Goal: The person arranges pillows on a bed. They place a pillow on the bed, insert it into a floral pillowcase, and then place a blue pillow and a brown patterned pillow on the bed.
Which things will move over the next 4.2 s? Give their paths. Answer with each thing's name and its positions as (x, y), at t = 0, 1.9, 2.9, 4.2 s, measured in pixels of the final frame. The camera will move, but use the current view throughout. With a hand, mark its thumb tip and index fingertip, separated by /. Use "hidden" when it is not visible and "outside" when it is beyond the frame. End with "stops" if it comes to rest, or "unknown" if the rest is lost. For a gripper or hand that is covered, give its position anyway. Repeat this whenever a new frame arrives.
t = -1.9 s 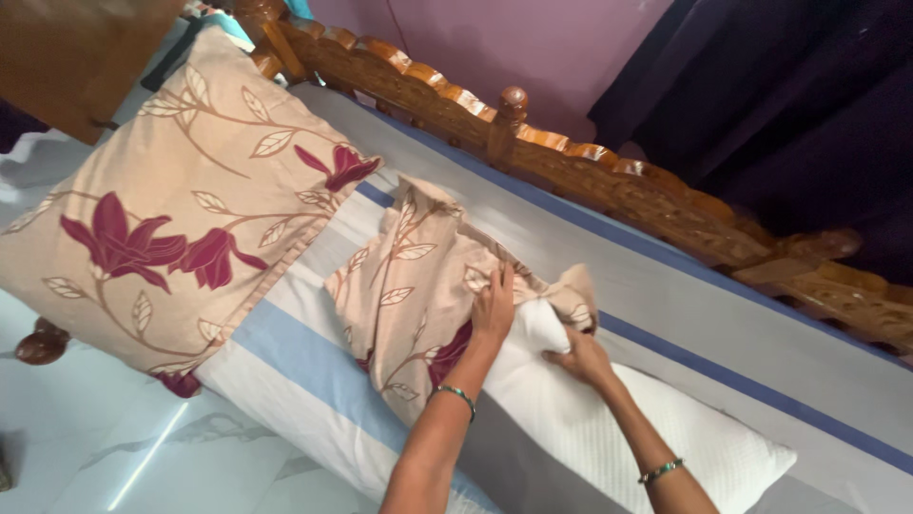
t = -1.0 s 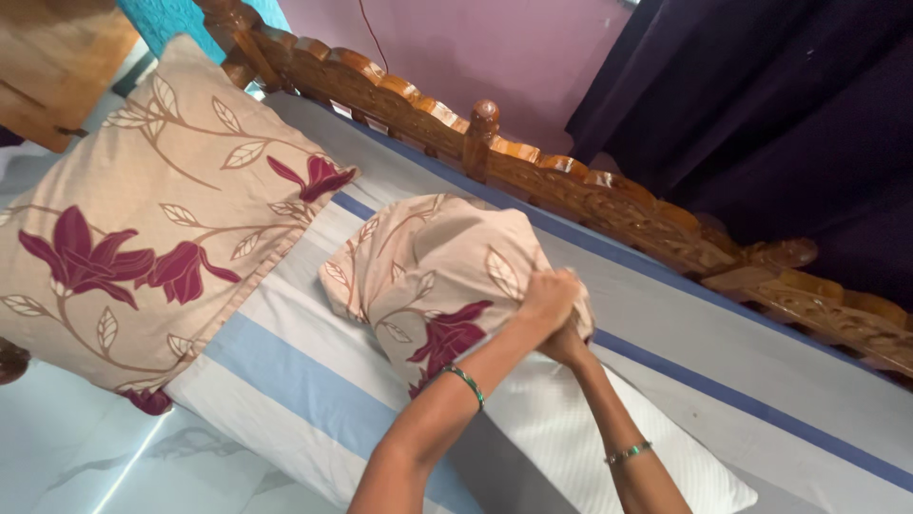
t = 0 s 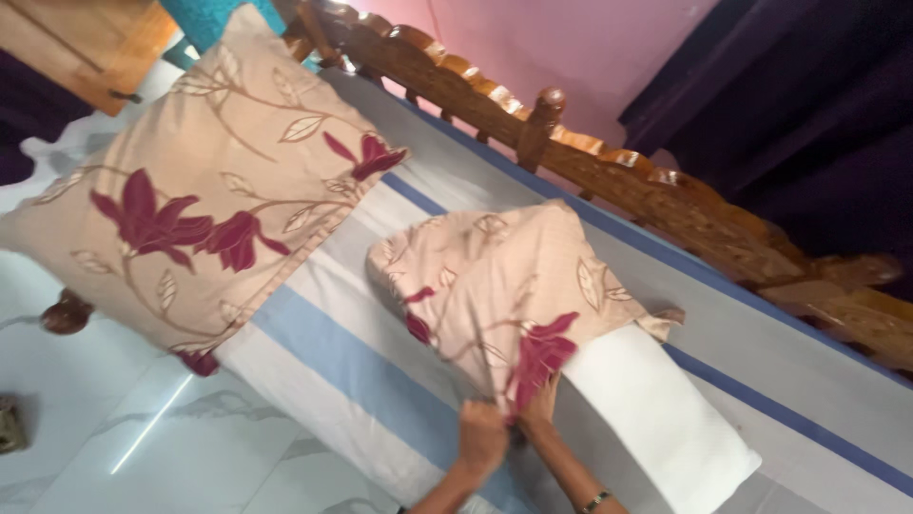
white and grey pillow: (621, 414) (660, 462) (646, 443) (676, 449)
beige floral pillowcase: (499, 300) (527, 313) (518, 318) (532, 323)
left hand: (499, 419)/(495, 419) (693, 368)/(688, 370) (517, 447)/(500, 426) (650, 421)/(648, 356)
right hand: (506, 378)/(522, 344) (584, 360)/(602, 338) (521, 438)/(531, 424) (639, 347)/(667, 321)

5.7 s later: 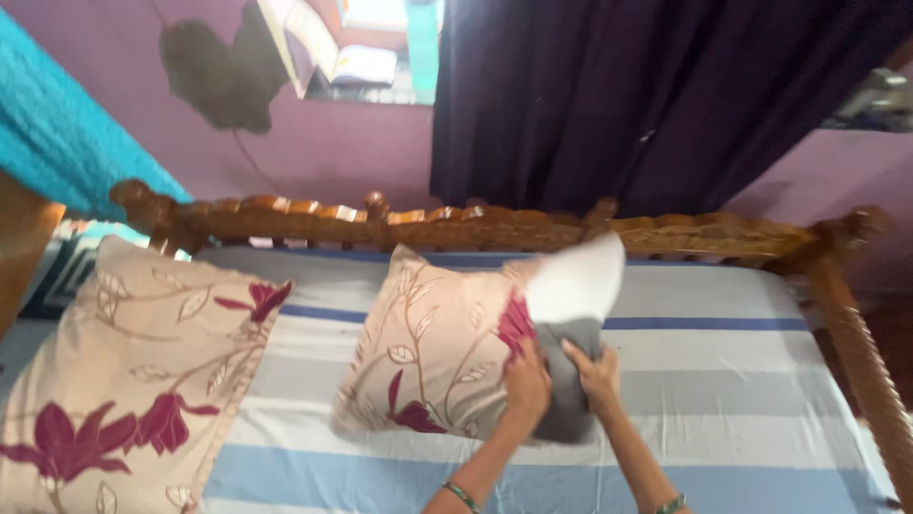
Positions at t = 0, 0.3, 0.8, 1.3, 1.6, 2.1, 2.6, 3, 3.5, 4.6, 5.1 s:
white and grey pillow: (568, 321) (529, 260) (553, 408) (601, 440) (633, 422) (577, 391) (575, 408) (534, 400) (500, 345) (589, 377) (599, 404)
beige floral pillowcase: (439, 350) (517, 383) (549, 488) (671, 374) (658, 340) (599, 295) (655, 388) (608, 344) (643, 363) (652, 345) (635, 365)
left hand: (540, 356)/(534, 346) (482, 327)/(482, 331) (506, 339)/(496, 309) (583, 328)/(589, 314) (626, 346)/(630, 320) (550, 297)/(531, 271) (640, 328)/(631, 317) (661, 386)/(675, 387) (608, 381)/(606, 349) (600, 424)/(617, 385) (600, 325)/(581, 292)
right hand: (565, 349)/(565, 344) (570, 286)/(572, 271) (647, 383)/(630, 369) (722, 464)/(712, 444) (768, 457)/(893, 416) (652, 370)/(710, 330) (605, 400)/(661, 357) (613, 365)/(640, 341) (615, 351)/(624, 341) (651, 348)/(637, 348) (719, 386)/(710, 379)

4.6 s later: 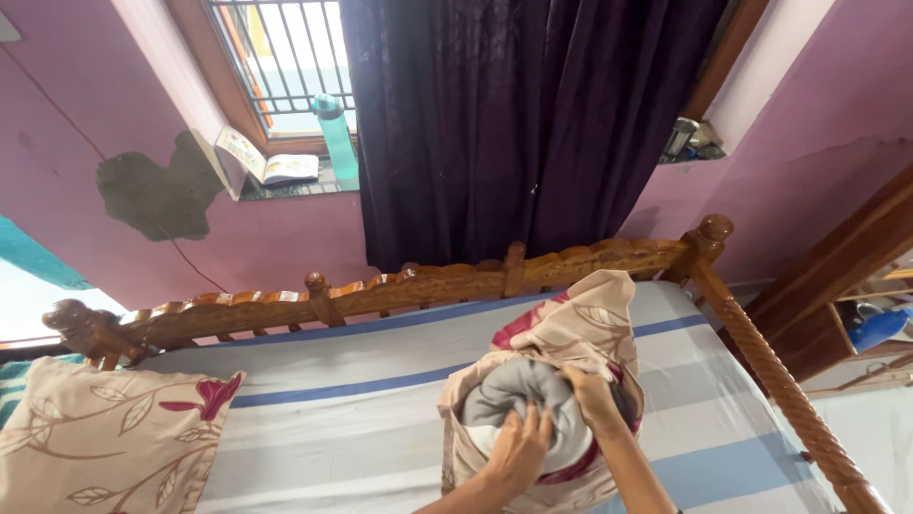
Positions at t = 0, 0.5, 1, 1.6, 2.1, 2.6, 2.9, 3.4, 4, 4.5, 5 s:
white and grey pillow: (525, 407) (536, 428) (566, 366) (594, 309) (561, 350) (529, 392) (509, 416) (509, 416) (509, 416) hidden hidden
beige floral pillowcase: (564, 364) (549, 383) (553, 374) (561, 384) (562, 397) (449, 414) (445, 414) (445, 418) (454, 412) stops
left hand: (535, 442)/(539, 403) (516, 356)/(497, 333) (572, 389)/(549, 351) (521, 425)/(507, 384) (507, 471)/(487, 471) (341, 375)/(325, 369) (379, 437)/(367, 431) (503, 414)/(478, 407) (501, 405)/(489, 405) (479, 417)/(475, 419) (510, 390)/(509, 389)
right hand: (563, 367)/(554, 370) (612, 382)/(605, 378) (606, 382)/(585, 373) (626, 402)/(632, 393) (628, 447)/(662, 461) outside/(476, 511) (515, 457)/(512, 458) (588, 456)/(594, 471) (574, 411)/(577, 408) (510, 407)/(502, 392) (521, 403)/(508, 412)

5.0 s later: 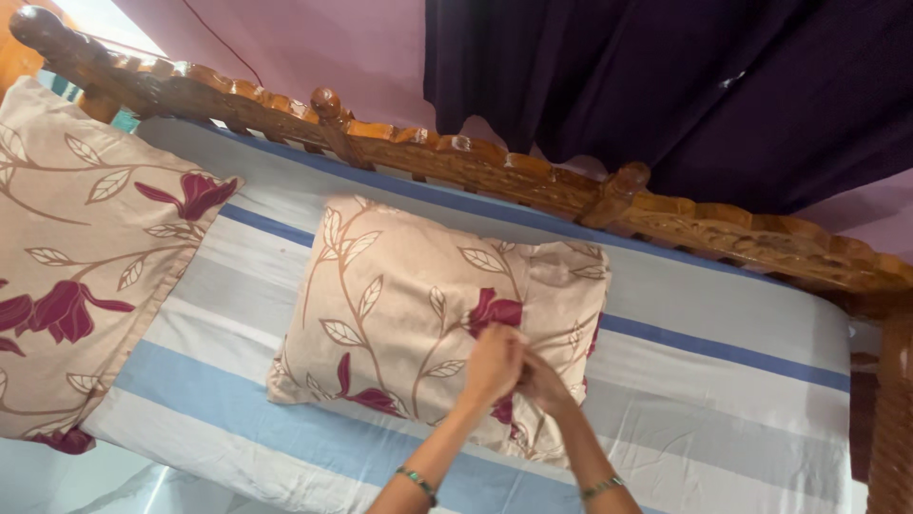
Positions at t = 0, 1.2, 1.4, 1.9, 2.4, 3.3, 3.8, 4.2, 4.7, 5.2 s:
beige floral pillowcase: (439, 321) (430, 346) (429, 471) (492, 485) (494, 459) (494, 433) (514, 448) outside outside outside
left hand: (516, 346)/(515, 343) (184, 312)/(196, 332) (119, 296)/(120, 328) (372, 263)/(365, 253) (491, 461)/(483, 410) (368, 352)/(321, 354) (395, 326)/(369, 337) (716, 321)/(670, 322) (863, 511)/(863, 443) (717, 479)/(723, 425)
right hand: (530, 352)/(511, 350) (757, 444)/(756, 485) outside (830, 416)/(830, 396) (512, 466)/(533, 439) (599, 427)/(648, 420) (655, 500)/(663, 511) outside outside outside/(865, 504)

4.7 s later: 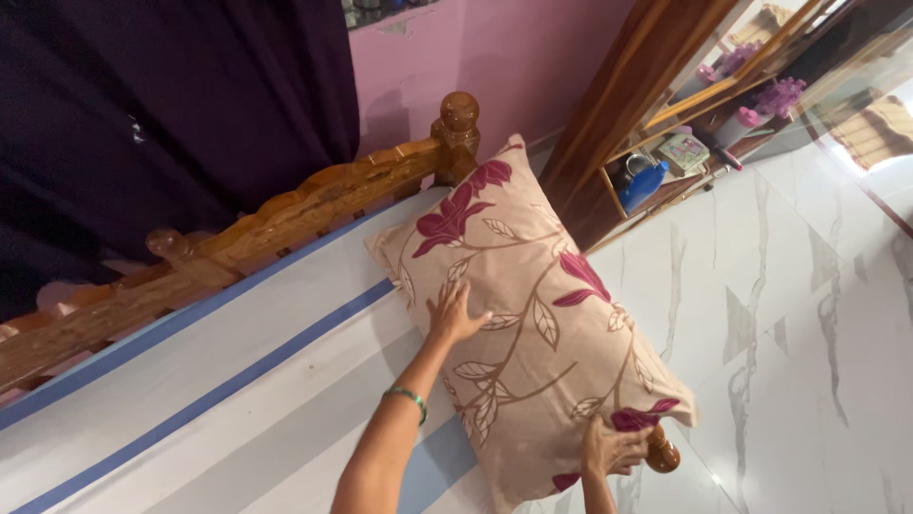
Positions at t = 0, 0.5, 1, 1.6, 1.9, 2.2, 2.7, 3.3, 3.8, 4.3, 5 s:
beige floral pillowcase: (528, 328) (509, 319) (509, 319) hidden hidden hidden hidden hidden hidden hidden hidden
left hand: (491, 318)/(466, 280) (362, 396)/(322, 364) outside unknown
right hand: (595, 407)/(658, 425) (425, 361)/(428, 329) outside unknown

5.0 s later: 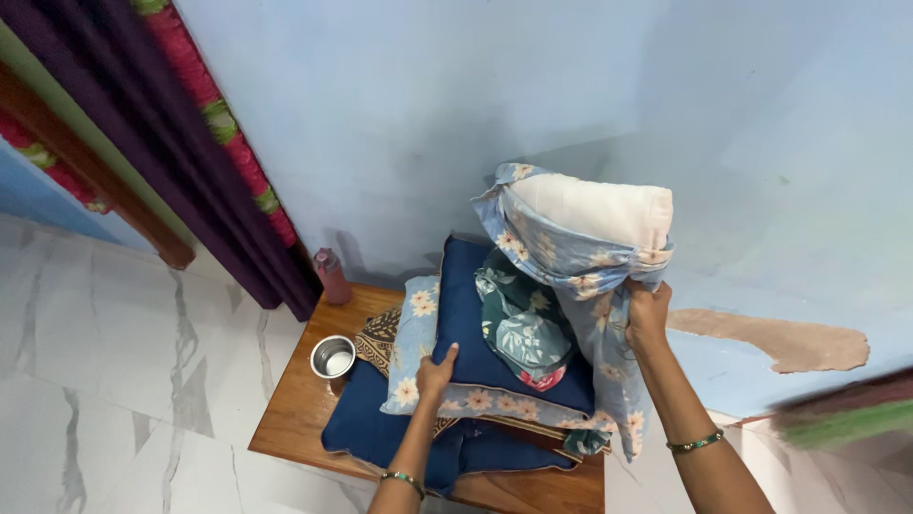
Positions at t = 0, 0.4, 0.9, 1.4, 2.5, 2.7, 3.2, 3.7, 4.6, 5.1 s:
light blue daisy-print pillow: (585, 264) (586, 259) (581, 251) (670, 219) (629, 325) (483, 276) stops
navy blue cushion: (485, 328) (465, 331) (490, 321) (519, 241) (507, 298) (634, 429) outside outside outside outside
green floral cloth: (522, 321) (516, 319) (545, 335) (613, 314) hidden hidden hidden hidden hidden hidden
left hand: (458, 343)/(427, 357) (520, 347)/(482, 328) (471, 336)/(438, 353) (471, 171)/(469, 181) (438, 267)/(449, 246) (580, 376)/(588, 365) outside outside outside outside
right hand: (627, 276)/(626, 269) (624, 267)/(623, 259) (624, 265)/(627, 254) (730, 208)/(735, 206) (619, 388)/(611, 385) (719, 501)/(678, 490) outside outside outside outside

